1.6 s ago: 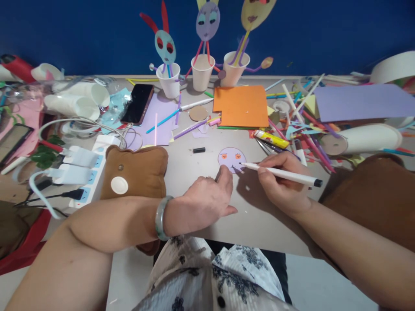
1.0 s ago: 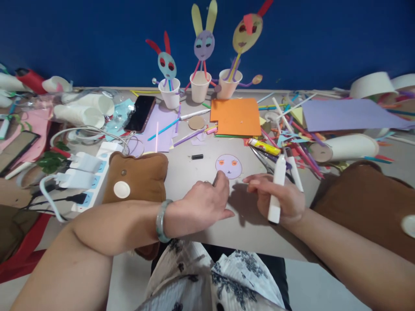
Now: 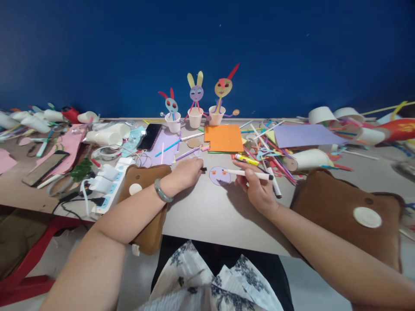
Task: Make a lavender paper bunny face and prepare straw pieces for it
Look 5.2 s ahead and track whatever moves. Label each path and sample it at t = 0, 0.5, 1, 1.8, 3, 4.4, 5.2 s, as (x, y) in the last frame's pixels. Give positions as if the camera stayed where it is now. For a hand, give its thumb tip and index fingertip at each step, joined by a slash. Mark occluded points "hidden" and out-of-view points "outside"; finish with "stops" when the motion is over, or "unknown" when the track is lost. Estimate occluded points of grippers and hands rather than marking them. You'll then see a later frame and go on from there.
white marker pen: (249, 174) (243, 169) (241, 170) (232, 185) hidden hidden hidden
black marker cap: (204, 169) (212, 170) (215, 172) hidden hidden hidden hidden
left hand: (198, 169)/(200, 170) (210, 172)/(211, 172) (216, 175)/(216, 175) (221, 166)/(219, 175) (213, 182)/(210, 173) (217, 173)/(216, 175) (204, 156)/(209, 156)
right hand: (245, 168)/(234, 166) (240, 164)/(240, 170) (238, 165)/(234, 170) (228, 184)/(219, 180) (260, 171)/(267, 164) (252, 144)/(251, 144) (241, 145)/(235, 139)

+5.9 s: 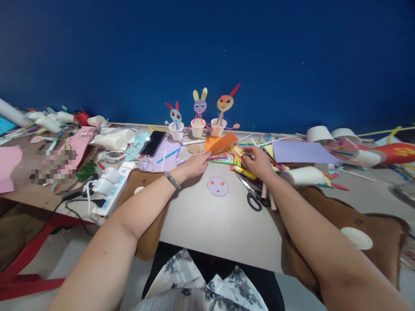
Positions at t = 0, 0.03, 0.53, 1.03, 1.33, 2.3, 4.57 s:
orange paper sheet: (220, 143) (221, 143) (221, 141) (220, 143) (220, 140) (228, 146) (226, 134)
left hand: (207, 161)/(213, 157) (207, 160)/(213, 157) (204, 158)/(211, 149) (202, 158)/(208, 150) (204, 156)/(208, 143) unknown
right hand: (244, 156)/(241, 149) (244, 156)/(240, 149) (242, 154)/(240, 149) (244, 154)/(242, 155) (237, 156)/(238, 154) (237, 155)/(239, 158) (238, 154)/(231, 145)

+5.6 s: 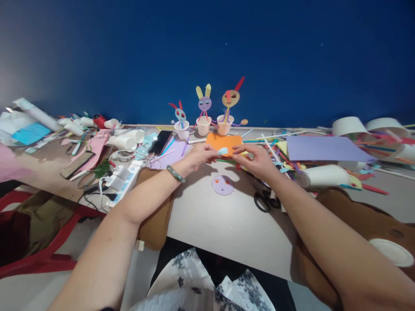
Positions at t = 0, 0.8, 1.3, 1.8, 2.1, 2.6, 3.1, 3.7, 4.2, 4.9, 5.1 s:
small light blue paper piece: (222, 151) (223, 172) (223, 170) (219, 171) (219, 171) (217, 164) (218, 164) (218, 161) (219, 158) (224, 157) (225, 157)
left hand: (220, 154)/(215, 154) (216, 173)/(219, 173) (219, 173)/(218, 174) (215, 172)/(215, 172) (214, 172)/(214, 173) (214, 168)/(215, 164) (213, 167)/(215, 163) (215, 165)/(216, 162) (217, 159)/(215, 158) (224, 158)/(221, 159) (225, 157)/(220, 160)
right hand: (232, 156)/(233, 156) (225, 173)/(232, 178) (226, 168)/(233, 175) (230, 173)/(230, 181) (229, 174)/(231, 180) (247, 153)/(246, 152) (244, 154)/(238, 151) (247, 150)/(242, 150) (249, 147)/(245, 146) (222, 160)/(228, 164) (224, 159)/(228, 164)

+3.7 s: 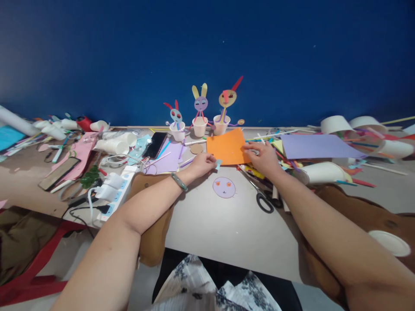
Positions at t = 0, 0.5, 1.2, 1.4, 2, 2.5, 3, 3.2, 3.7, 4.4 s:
small light blue paper piece: (218, 162) (219, 159) (225, 159) (226, 159) (225, 160) (224, 159) (227, 159) (225, 158) (224, 159) (227, 161)
left hand: (215, 167)/(216, 164) (217, 161)/(215, 160) (225, 160)/(221, 161) (226, 159)/(221, 162) (233, 164)/(227, 167) (230, 162)/(226, 166) (229, 157)/(229, 161) (231, 159)/(225, 162) (232, 159)/(223, 163) (232, 163)/(224, 166)
right hand: (246, 150)/(241, 151) (248, 148)/(244, 146) (224, 162)/(229, 166) (225, 162)/(229, 166) (228, 164)/(230, 168) (228, 162)/(232, 167) (227, 159)/(231, 163) (226, 159)/(230, 163) (226, 159)/(231, 165) (230, 159)/(234, 163)

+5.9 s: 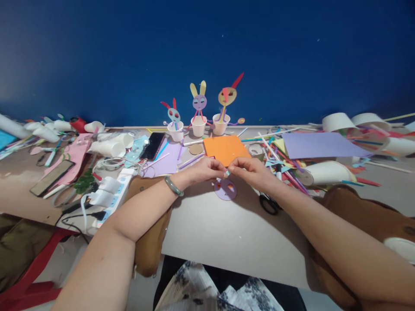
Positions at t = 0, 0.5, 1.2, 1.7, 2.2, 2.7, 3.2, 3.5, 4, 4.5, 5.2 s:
small light blue paper piece: (228, 172) (226, 164) (226, 161) (227, 162) (229, 164) (224, 157) (225, 159) (229, 161) (230, 162) (231, 160) (234, 163)
left hand: (230, 177)/(226, 177) (225, 161)/(220, 163) (231, 158)/(220, 163) (231, 159)/(221, 164) (233, 161)/(223, 165) (230, 155)/(219, 159) (231, 156)/(220, 159) (233, 159)/(222, 160) (233, 158)/(222, 159) (235, 160)/(225, 162) (235, 163)/(229, 164)
right hand: (227, 167)/(231, 173) (227, 165)/(233, 171) (227, 164)/(231, 171) (232, 166)/(232, 171) (234, 168)/(234, 172) (227, 164)/(229, 167) (227, 164)/(226, 166) (229, 162)/(233, 167) (232, 163)/(234, 167) (235, 165)/(234, 166) (231, 158)/(231, 168)

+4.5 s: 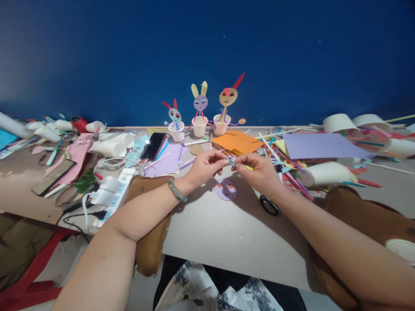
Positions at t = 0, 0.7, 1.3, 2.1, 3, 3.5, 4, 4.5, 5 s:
small light blue paper piece: (232, 161) (235, 164) (230, 160) (219, 158) (222, 160) (222, 159) (223, 159) (219, 156) (233, 162)
black-handled scissors: (267, 201) (267, 201) (267, 201) (265, 196) (284, 192) (293, 181) (297, 177) (251, 159) (264, 154)
left hand: (236, 160)/(226, 162) (236, 163)/(230, 164) (234, 160)/(223, 165) (221, 158)/(217, 160) (228, 162)/(220, 159) (227, 161)/(219, 158) (227, 162)/(219, 160) (224, 156)/(217, 156) (233, 157)/(227, 159)
right hand: (236, 165)/(235, 167) (232, 159)/(232, 169) (228, 163)/(233, 170) (273, 201)/(279, 204) (298, 201)/(305, 203) (304, 178)/(294, 188) (301, 180)/(298, 189) (246, 169)/(251, 165) (242, 168)/(251, 165)

